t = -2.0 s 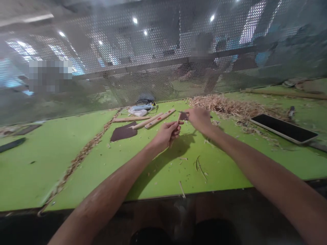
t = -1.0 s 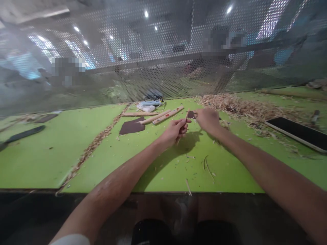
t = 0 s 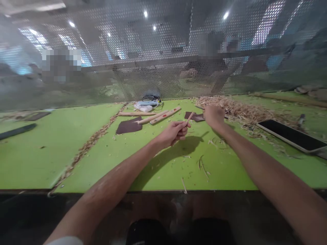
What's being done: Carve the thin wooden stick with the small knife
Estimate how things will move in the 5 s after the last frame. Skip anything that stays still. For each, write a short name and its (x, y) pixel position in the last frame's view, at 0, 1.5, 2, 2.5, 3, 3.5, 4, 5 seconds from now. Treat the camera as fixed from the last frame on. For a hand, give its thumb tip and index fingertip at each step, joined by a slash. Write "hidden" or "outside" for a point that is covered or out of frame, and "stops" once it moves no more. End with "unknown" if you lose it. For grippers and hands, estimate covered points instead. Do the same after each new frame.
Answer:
thin wooden stick: (186, 123) (187, 124) (181, 123) (181, 126) (182, 128) (182, 128) (186, 128) (183, 130)
small carving knife: (203, 108) hidden (184, 117) (188, 115) (189, 115) (184, 121) (203, 109) (201, 109)
right hand: (205, 112)/(205, 114) (209, 109)/(211, 112) (190, 117)/(188, 121) (195, 114)/(194, 117) (196, 116)/(195, 120) (190, 119)/(188, 122) (205, 113)/(207, 115) (201, 113)/(202, 116)

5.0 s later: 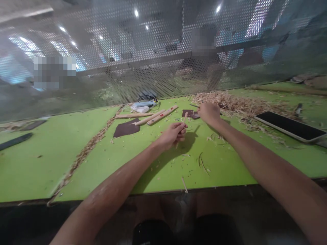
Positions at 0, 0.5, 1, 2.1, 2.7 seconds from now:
thin wooden stick: (181, 129) (180, 127) (182, 126) (188, 125) (180, 125)
small carving knife: (198, 106) (181, 120) (198, 109) (200, 108) (184, 118)
right hand: (198, 110)/(200, 113) (186, 119)/(186, 120) (201, 111)/(203, 112) (200, 109)/(201, 112) (188, 114)/(189, 118)

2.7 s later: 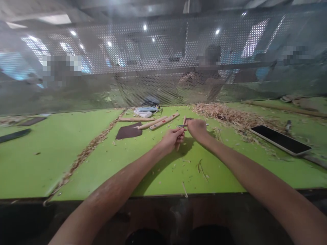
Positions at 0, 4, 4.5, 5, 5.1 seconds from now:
small carving knife: (185, 126) (200, 118) (185, 126) (198, 118) (201, 116)
right hand: (189, 122)/(189, 126) (204, 121)/(196, 124) (191, 126)/(185, 125) unknown

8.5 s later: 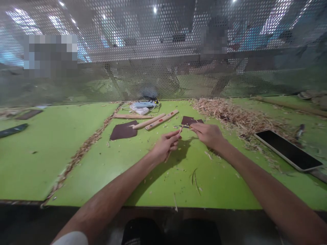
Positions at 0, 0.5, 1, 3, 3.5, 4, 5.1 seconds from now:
small carving knife: (187, 127) (183, 128) hidden (196, 123) (197, 123) (195, 122) (183, 131)
left hand: (180, 137)/(182, 132) (181, 134)/(182, 131) (181, 134)/(183, 132) (178, 134)/(181, 133) (178, 131)/(180, 125) (176, 132)/(180, 126) (186, 136)/(183, 137)
right hand: (196, 125)/(190, 126) (189, 131)/(183, 129) unknown

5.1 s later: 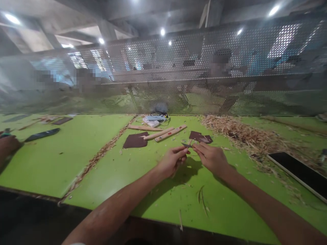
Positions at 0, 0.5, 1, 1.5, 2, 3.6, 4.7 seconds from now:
small carving knife: (190, 146) (190, 145) (194, 141) (196, 139) (190, 144) hidden (191, 145)
right hand: (195, 148)/(189, 144) (196, 147)/(191, 144) (198, 144)/(194, 142) (200, 143)/(193, 140) (195, 145)/(190, 144) unknown

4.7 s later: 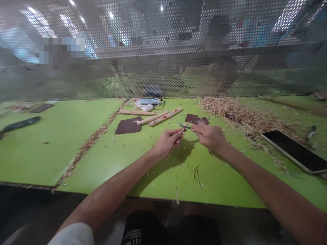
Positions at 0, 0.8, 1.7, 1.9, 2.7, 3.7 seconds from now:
small carving knife: (188, 127) (186, 128) (186, 128) (187, 128) (204, 119) hidden
right hand: (193, 129)/(187, 127) (190, 131)/(185, 128) (191, 130)/(187, 128) (191, 130)/(186, 128) (206, 120)/(200, 120) unknown

